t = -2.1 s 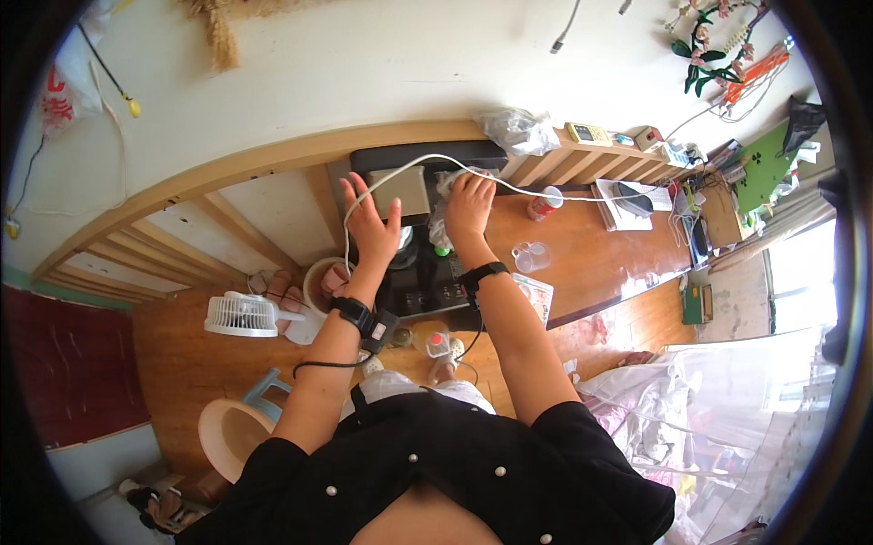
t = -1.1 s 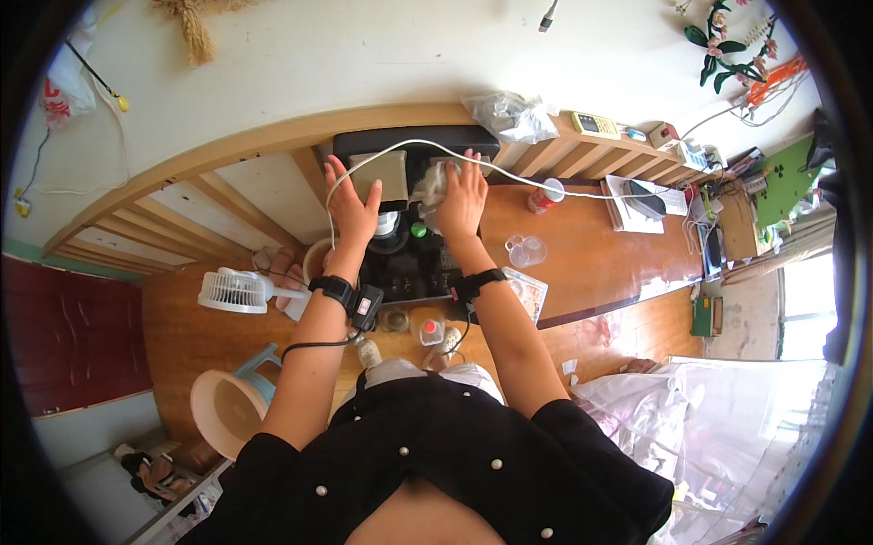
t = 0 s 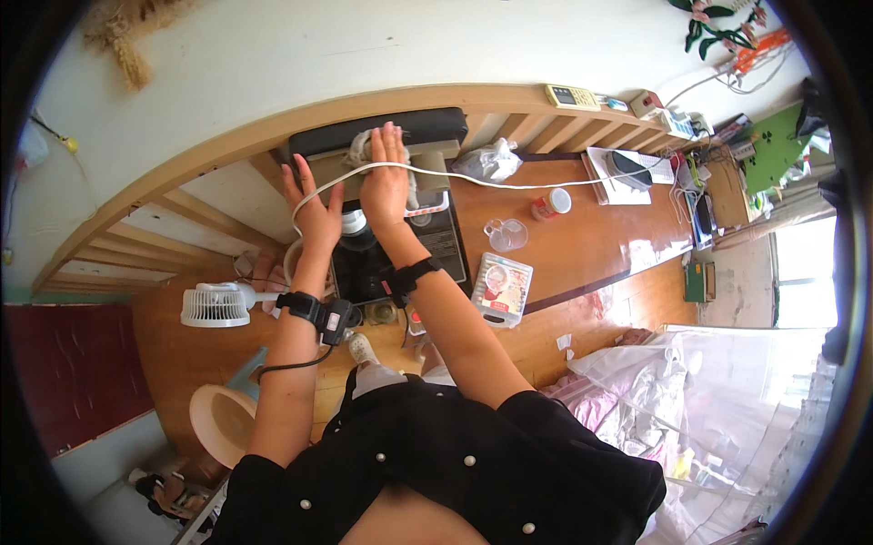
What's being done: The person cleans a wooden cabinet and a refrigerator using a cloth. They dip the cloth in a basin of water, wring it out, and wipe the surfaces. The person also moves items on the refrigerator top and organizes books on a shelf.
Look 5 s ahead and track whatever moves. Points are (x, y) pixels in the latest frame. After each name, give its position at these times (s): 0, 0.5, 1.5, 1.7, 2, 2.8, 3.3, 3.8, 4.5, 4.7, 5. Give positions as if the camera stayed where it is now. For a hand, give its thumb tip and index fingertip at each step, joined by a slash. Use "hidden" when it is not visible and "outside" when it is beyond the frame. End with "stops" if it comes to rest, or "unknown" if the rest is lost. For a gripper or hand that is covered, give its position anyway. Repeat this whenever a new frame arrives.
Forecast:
grey cleaning cloth: (366, 150) (356, 232) (299, 136) (325, 158) (401, 139) (320, 163) (317, 211) (369, 235) (383, 234) (378, 234) (388, 226)
clear plastic bag of items: (488, 162) (488, 162) (541, 166) (566, 165) (579, 185) (406, 97) (412, 108) (364, 85) (339, 105) (381, 126) (365, 107)
white power cord: (457, 176) (484, 205) (458, 223) (463, 211) (473, 187) (438, 198) (455, 228) (466, 267) (464, 259) (457, 259) (463, 269)
left hand: (342, 183)/(297, 155) (364, 232)/(329, 197) (325, 136)/(293, 123) (380, 127)/(373, 105) (470, 132)/(475, 115) (316, 171)/(301, 155) (315, 218)/(298, 210) (362, 241)/(347, 232) (373, 241)/(357, 232) (371, 242)/(354, 233) (380, 235)/(366, 227)
right hand: (380, 168)/(382, 131) (393, 254)/(383, 230) (545, 182)/(560, 163) (571, 186)/(590, 166) (584, 205)/(606, 183) (415, 141)/(406, 85) (444, 145)/(447, 86) (377, 59)/(381, 33) (354, 121)/(351, 85) (374, 79)/(389, 70) (361, 58)/(372, 54)

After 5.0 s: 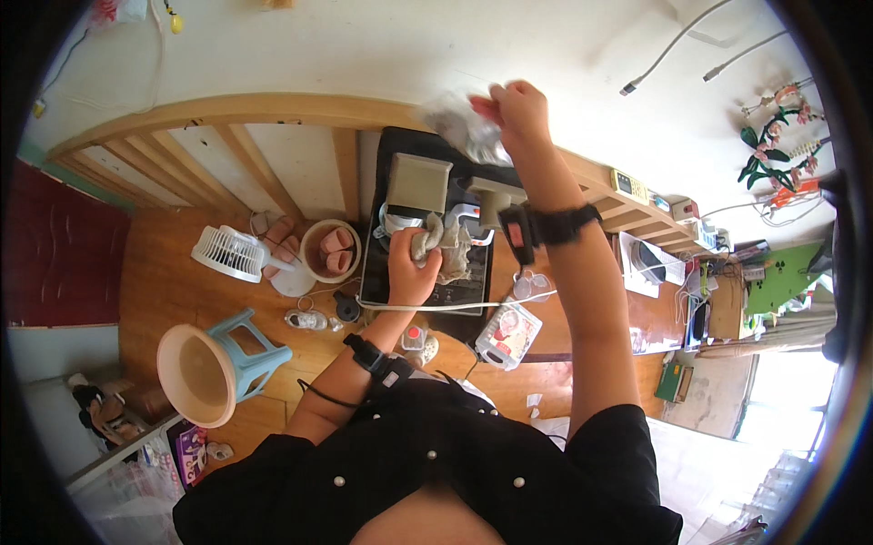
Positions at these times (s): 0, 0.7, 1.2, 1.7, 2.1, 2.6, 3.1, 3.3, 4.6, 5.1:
grey cleaning cloth: (445, 243) (464, 246) (472, 211) (487, 219) (527, 240) (517, 188) (511, 217) (514, 205) (522, 312) (524, 253)
white power cord: (498, 304) (500, 308) (518, 282) (512, 294) (566, 300) (537, 288) (546, 291) (541, 290) (509, 297) (493, 291)
left hand: (434, 248)/(424, 236) (452, 249)/(442, 236) (502, 219)/(514, 198) (480, 242)/(498, 234) (517, 257)/(538, 205) (479, 224)/(473, 203) (481, 225)/(475, 205) (480, 224)/(458, 196) (464, 234)/(449, 205) (467, 242)/(455, 222)
right hand: (482, 86)/(491, 86) (510, 130)/(533, 98) (571, 275)/(583, 262) (546, 276)/(554, 262) (524, 233)/(518, 218) (513, 201)/(526, 185) (502, 219)/(513, 208) (507, 217)/(518, 201) (530, 325)/(531, 297) (523, 264)/(533, 243)

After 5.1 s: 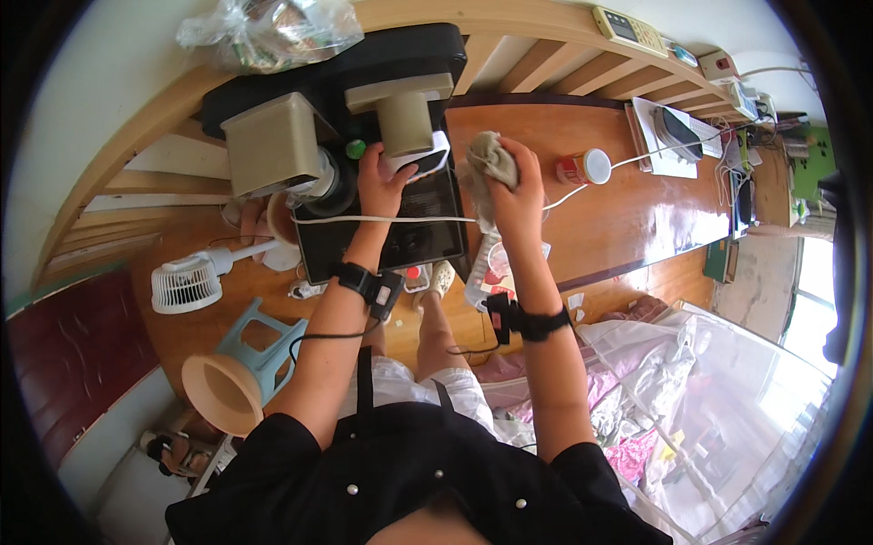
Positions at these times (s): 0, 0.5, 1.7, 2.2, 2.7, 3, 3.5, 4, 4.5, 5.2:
grey cleaning cloth: (490, 166) (392, 235) (386, 160) (403, 145) (433, 219) (398, 176) (407, 175) (422, 204) (434, 229) (491, 168)
white device with screen and orange buttons: (417, 157) (385, 200) (384, 247) (372, 238) (358, 229) (357, 223) (372, 229) (366, 188) (394, 150) (406, 147)
white power cord: (471, 221) (487, 249) (449, 223) (431, 231) (438, 267) (449, 205) (456, 225) (467, 196) (498, 213) (477, 211)
left hand: (414, 166)/(390, 146) (379, 225)/(383, 204) (385, 266)/(366, 244) (379, 259)/(356, 235) (372, 254)/(347, 230) (368, 248)/(343, 223) (384, 253)/(362, 228) (378, 221)/(354, 196) (392, 158)/(384, 136) (386, 167)/(364, 143)
right hand: (494, 181)/(499, 147) (406, 235)/(400, 200) (401, 182)/(378, 179) (411, 150)/(409, 135) (438, 229)/(431, 215) (414, 188)/(401, 172) (430, 183)/(410, 171) (421, 148)/(427, 138) (456, 226)/(447, 217) (517, 193)/(515, 168)

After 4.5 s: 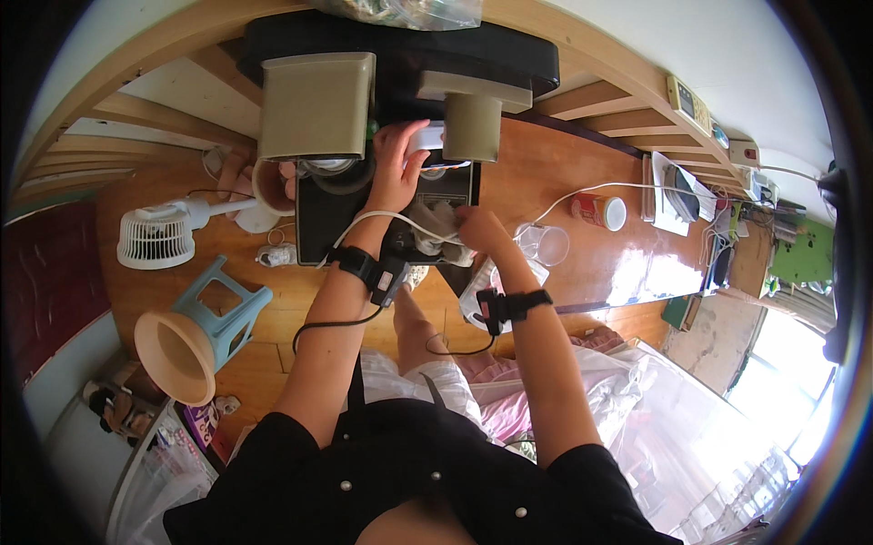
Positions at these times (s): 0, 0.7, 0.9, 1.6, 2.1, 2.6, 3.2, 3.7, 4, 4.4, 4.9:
grey cleaning cloth: (436, 228) (530, 191) (492, 268) (422, 238) (363, 184) (421, 230) (287, 244) (396, 296) (386, 298) (391, 296) (377, 300)
clear plastic measuring cup: (544, 244) (544, 244) (544, 244) (544, 244) (544, 244) (544, 244) (544, 244) (544, 244) (546, 242) (548, 236) (393, 191)
white power cord: (518, 234) (493, 224) (510, 223) (494, 229) (472, 220) (464, 239) (465, 257) (513, 225) (523, 220) stops
left hand: (424, 150)/(423, 124) (413, 156)/(398, 125) (402, 213)/(387, 178) (377, 251)/(360, 220) (375, 286)/(351, 244) (396, 298)/(371, 250) (409, 318)/(393, 256) (403, 308)/(370, 244) (393, 302)/(360, 243) (394, 307)/(366, 251) (389, 318)/(376, 259)
right hand: (460, 230)/(451, 219) (547, 222)/(553, 198) (516, 284)/(514, 254) (407, 253)/(429, 233) (373, 193)/(378, 151) (424, 245)/(428, 218) (297, 263)/(287, 247) (383, 316)/(415, 282) (529, 245)/(576, 232) (532, 234)/(565, 222) (381, 215)/(401, 162)

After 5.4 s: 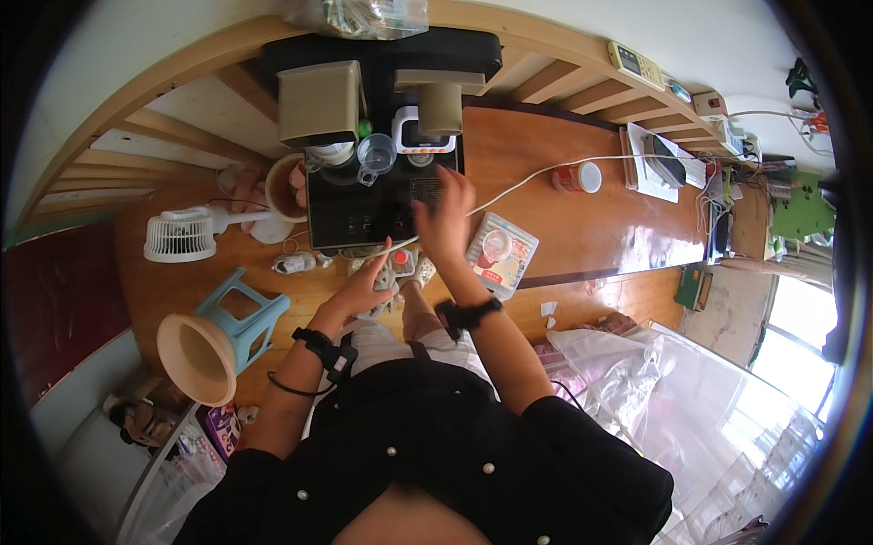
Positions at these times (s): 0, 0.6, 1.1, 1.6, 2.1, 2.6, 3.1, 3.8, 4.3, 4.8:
grey cleaning cloth: (375, 279) (382, 273) (414, 272) (426, 275) (399, 271) (390, 272) (402, 278) (501, 235) (428, 211) (301, 253)
plastic case with handle and printed label: (501, 255) (482, 246) (485, 227) (501, 138) stops
red can with white lid: (577, 177) (577, 177) (577, 177) (577, 177) (596, 179) (513, 94) stops
white power cord: (516, 188) (515, 186) (534, 189) (552, 186) (535, 178) (511, 193) (508, 196) (497, 209) (471, 236) (471, 236)
left hand: (390, 291)/(387, 237) (392, 277)/(375, 215) (412, 289)/(388, 217) (424, 294)/(400, 221) (405, 284)/(383, 223) (400, 272)/(381, 218) (410, 270)/(403, 241) (391, 275)/(385, 264) (257, 316)/(253, 305) (254, 310)/(252, 298)
right hand: (419, 205)/(444, 168) (485, 274)/(503, 285) (498, 245)/(492, 242) (524, 171)/(531, 163) (583, 176)/(611, 165) (501, 101)/(530, 73) (515, 174)/(540, 166) (486, 250)/(490, 232) (412, 219)/(432, 198) (316, 268)/(305, 251)

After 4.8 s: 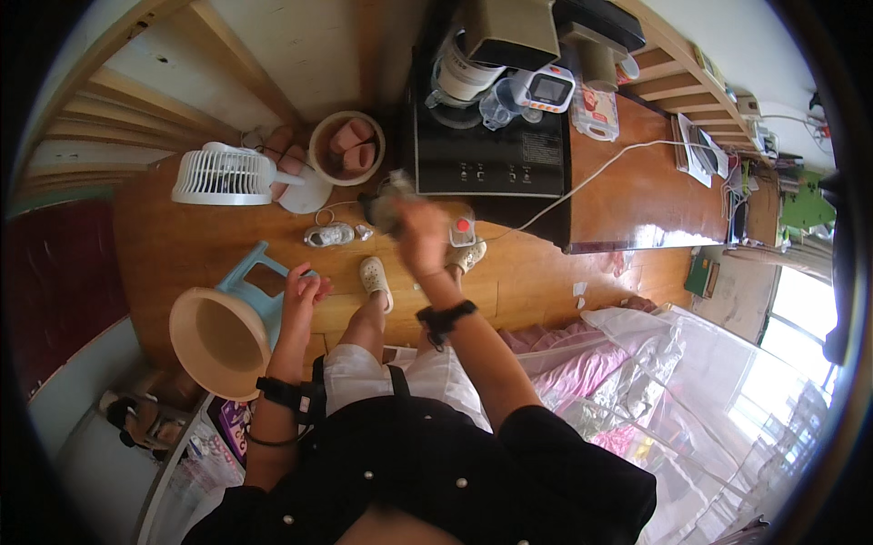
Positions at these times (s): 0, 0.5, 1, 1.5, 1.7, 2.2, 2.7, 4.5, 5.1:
grey cleaning cloth: (391, 204) (433, 175) (425, 141) (441, 133) (440, 131) (439, 134) (445, 183) (526, 188) (419, 176)
left hand: (315, 277)/(309, 264) (331, 283)/(325, 273) (345, 293)/(338, 284) (341, 294)/(335, 285) (339, 291)/(332, 282) (343, 275)/(336, 265) (397, 172)/(378, 142) (385, 344)/(407, 331) (347, 184)/(358, 152)
right hand: (408, 224)/(399, 202) (403, 186)/(393, 165) (437, 164)/(436, 129) (402, 145)/(424, 106) (406, 132)/(421, 99) (428, 154)/(439, 124) (449, 211)/(446, 189) (516, 184)/(544, 187) (419, 183)/(419, 181)

